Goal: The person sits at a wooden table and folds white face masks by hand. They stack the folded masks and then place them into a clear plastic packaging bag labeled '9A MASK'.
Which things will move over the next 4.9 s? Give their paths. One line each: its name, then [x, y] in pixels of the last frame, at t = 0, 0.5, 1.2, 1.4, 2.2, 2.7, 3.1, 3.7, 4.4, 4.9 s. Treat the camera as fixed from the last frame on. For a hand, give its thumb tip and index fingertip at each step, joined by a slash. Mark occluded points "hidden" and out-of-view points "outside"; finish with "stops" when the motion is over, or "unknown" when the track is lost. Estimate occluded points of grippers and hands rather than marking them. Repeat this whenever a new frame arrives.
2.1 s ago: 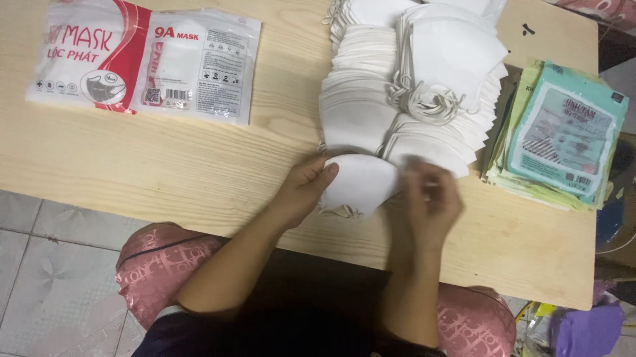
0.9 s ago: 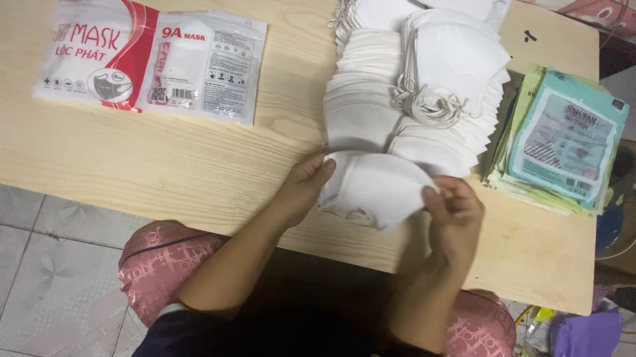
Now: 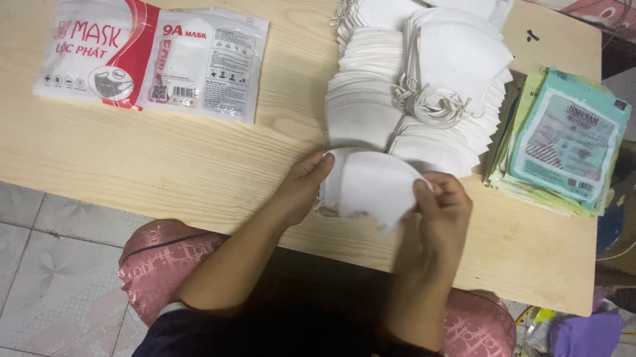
stack of white face masks: [338, 180] [360, 182] [358, 179] [357, 179] [360, 182] [358, 179] [341, 178] [351, 181] [343, 180] [358, 182]
white face mask: [380, 186] [366, 183] hidden hidden hidden hidden hidden hidden hidden hidden
white face mask: hidden hidden [465, 170] [446, 185] [368, 185] hidden hidden hidden hidden hidden
white face mask: hidden hidden hidden hidden [430, 161] [454, 175] [381, 188] [374, 182] hidden hidden
white face mask: hidden hidden hidden hidden hidden hidden hidden hidden [399, 188] [366, 185]
left hand: [333, 154]/[348, 152] [336, 163]/[347, 159] [334, 162]/[346, 159] [333, 162]/[345, 159] [340, 162]/[350, 157] [336, 164]/[345, 151] [332, 159]/[342, 152] [328, 151]/[345, 151] [331, 160]/[343, 157] [341, 164]/[350, 152]
right hand: [417, 179]/[422, 175] [435, 166]/[449, 165] [506, 188]/[512, 195] [485, 192]/[498, 194] [437, 176]/[468, 164] [495, 190]/[512, 200] [414, 179]/[422, 173] [407, 173]/[412, 166] [439, 180]/[446, 171] [426, 169]/[446, 161]

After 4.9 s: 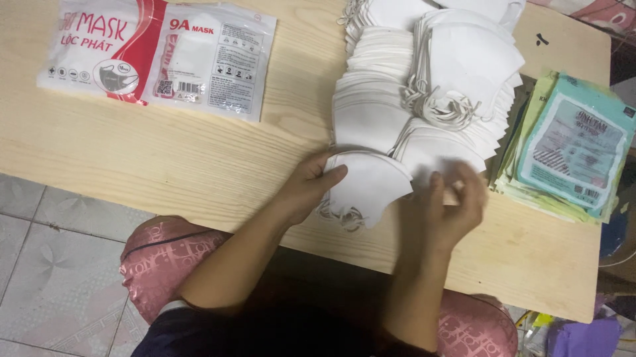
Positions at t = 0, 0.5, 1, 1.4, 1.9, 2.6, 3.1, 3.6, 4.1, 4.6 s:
stack of white face masks: [364, 183] [367, 183] [365, 183] [364, 182] [357, 181] [362, 184] [349, 182] [365, 185] stops
white face mask: hidden [437, 160] [438, 165] [470, 178] [379, 187] hidden hidden hidden hidden hidden
white face mask: hidden hidden hidden hidden hidden [425, 168] [403, 193] [371, 191] hidden hidden
white face mask: hidden hidden hidden hidden hidden hidden hidden hidden [423, 160] [463, 171]
left hand: [347, 165]/[357, 153] [343, 161]/[350, 142] [344, 169]/[361, 157] [344, 174]/[355, 170] [347, 166]/[355, 162] [344, 167]/[354, 168] [335, 163]/[347, 172] [344, 171]/[353, 175] stops
right hand: [433, 171]/[454, 164] [441, 177]/[488, 160] [464, 179]/[479, 182] [509, 192]/[512, 192] [402, 175]/[411, 171] [452, 176]/[464, 179] [438, 181]/[448, 184] [416, 172]/[427, 170] [443, 175]/[467, 171] [494, 193]/[499, 195]

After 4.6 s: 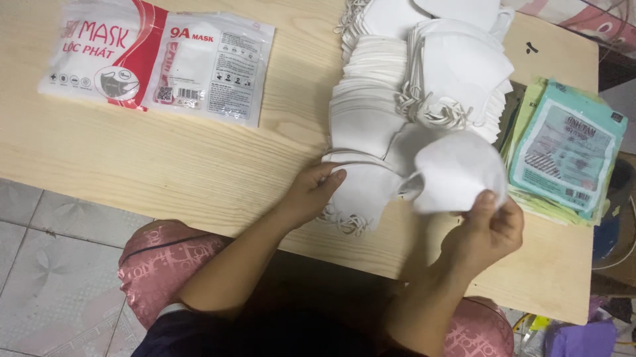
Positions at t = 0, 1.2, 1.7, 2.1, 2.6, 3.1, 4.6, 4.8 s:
white face mask: [457, 174] [368, 198] hidden hidden hidden hidden hidden hidden
white face mask: hidden [416, 166] [459, 183] [376, 199] [371, 196] hidden hidden hidden
white face mask: hidden hidden hidden hidden [424, 160] [451, 168] [366, 193] hidden
left hand: [342, 172]/[350, 178] [345, 173]/[354, 172] [344, 177]/[353, 163] [334, 166]/[352, 161] [339, 173]/[353, 169] [336, 166]/[350, 164] stops
right hand: [488, 195]/[493, 197] [437, 178]/[452, 172] [491, 199]/[505, 207] [402, 189]/[407, 187] [422, 176]/[458, 164] [483, 192]/[486, 193] [464, 175]/[468, 170] [474, 174]/[485, 171]

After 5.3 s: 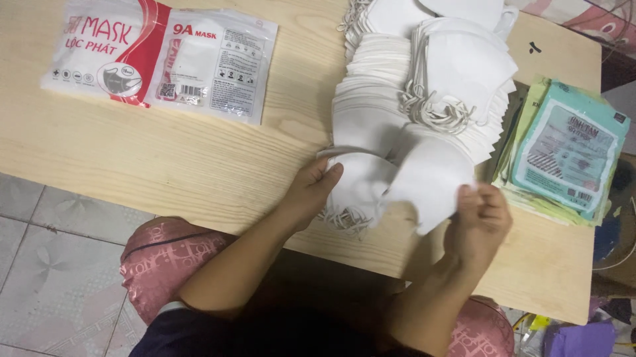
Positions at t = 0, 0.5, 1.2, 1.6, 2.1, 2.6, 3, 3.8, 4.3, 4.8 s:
stack of white face masks: [357, 186] [361, 188] [368, 188] [354, 190] [368, 191] [368, 191] [350, 185] [360, 190] [425, 177] [446, 158]
small stack of white face masks: hidden hidden hidden hidden hidden [459, 180] [382, 199] [320, 129] [336, 150] [357, 180]
white face mask: [431, 183] [374, 191] hidden hidden hidden hidden hidden hidden hidden hidden
white face mask: hidden [433, 156] [449, 165] [387, 196] [372, 196] hidden hidden hidden hidden hidden
left hand: [337, 166]/[348, 163] [346, 171]/[355, 164] [342, 170]/[349, 146] [347, 171]/[357, 165] [349, 171]/[359, 166] [342, 177]/[354, 162] [342, 175]/[362, 169] [274, 99]/[285, 87] [295, 122]/[306, 111] [338, 158]/[351, 153]
right hand: [472, 183]/[471, 186] [399, 180]/[404, 178] [476, 182]/[486, 187] [421, 187]/[429, 185] [439, 161]/[481, 142] [489, 191]/[500, 194] [409, 190]/[412, 188] [349, 197]/[376, 162] [415, 189]/[444, 163] [446, 169]/[464, 164]

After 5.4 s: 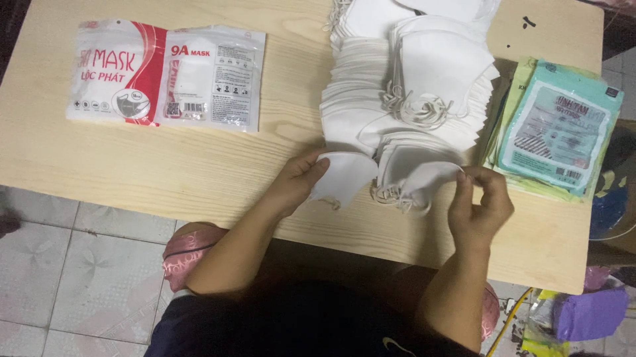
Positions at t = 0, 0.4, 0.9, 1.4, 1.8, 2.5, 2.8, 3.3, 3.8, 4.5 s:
small stack of white face masks: [344, 178] [348, 188] [350, 182] [349, 180] [343, 179] [349, 189] [349, 188] [347, 183] [345, 190] [353, 192]
white face mask: [429, 182] [359, 196] hidden hidden hidden hidden hidden hidden hidden hidden
white face mask: hidden hidden hidden [410, 179] [378, 216] [352, 192] hidden hidden hidden hidden
white face mask: hidden hidden hidden hidden hidden hidden hidden [411, 182] [361, 200] hidden
left hand: [327, 162]/[340, 155] [333, 161]/[349, 162] [329, 162]/[342, 152] [328, 163]/[340, 153] [331, 164]/[345, 153] [337, 170]/[349, 159] [338, 169]/[349, 159] [333, 163]/[345, 154] [336, 169]/[349, 157] [340, 169]/[349, 155]
right hand: [470, 172]/[469, 175] [380, 179]/[383, 175] [411, 168]/[433, 155] [439, 172]/[445, 177] [390, 197]/[397, 189] [410, 169]/[423, 158] [411, 160]/[420, 161] [427, 182]/[433, 179] [370, 191]/[372, 186] [412, 171]/[425, 158]

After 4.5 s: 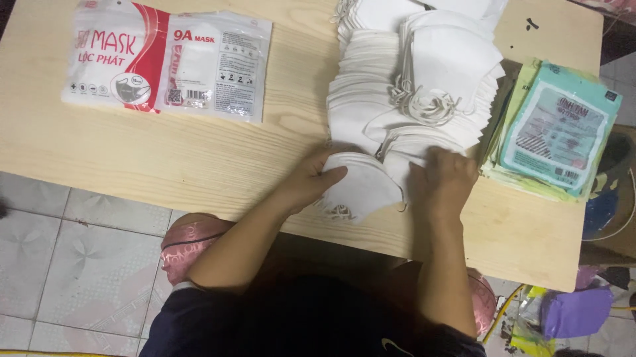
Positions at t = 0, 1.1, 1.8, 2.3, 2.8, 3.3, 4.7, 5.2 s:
small stack of white face masks: [360, 185] [357, 189] [354, 181] [354, 186] [359, 186] [357, 187] [358, 186] [350, 176]
white face mask: hidden hidden [445, 191] [368, 196] hidden hidden hidden hidden
white face mask: hidden hidden hidden hidden [412, 159] [412, 165] [362, 191] hidden
left hand: [347, 162]/[356, 148] [352, 173]/[361, 162] [343, 167]/[355, 146] [353, 165]/[363, 148] [352, 166]/[359, 151] [351, 168]/[357, 151] [359, 170]/[361, 150] [342, 166]/[343, 146]
right hand: [416, 167]/[430, 154] [384, 177]/[392, 175] [476, 193]/[486, 192] [380, 184]/[385, 179] [424, 162]/[444, 152] [441, 164]/[445, 161] [421, 163]/[436, 150] [440, 169]/[453, 171]

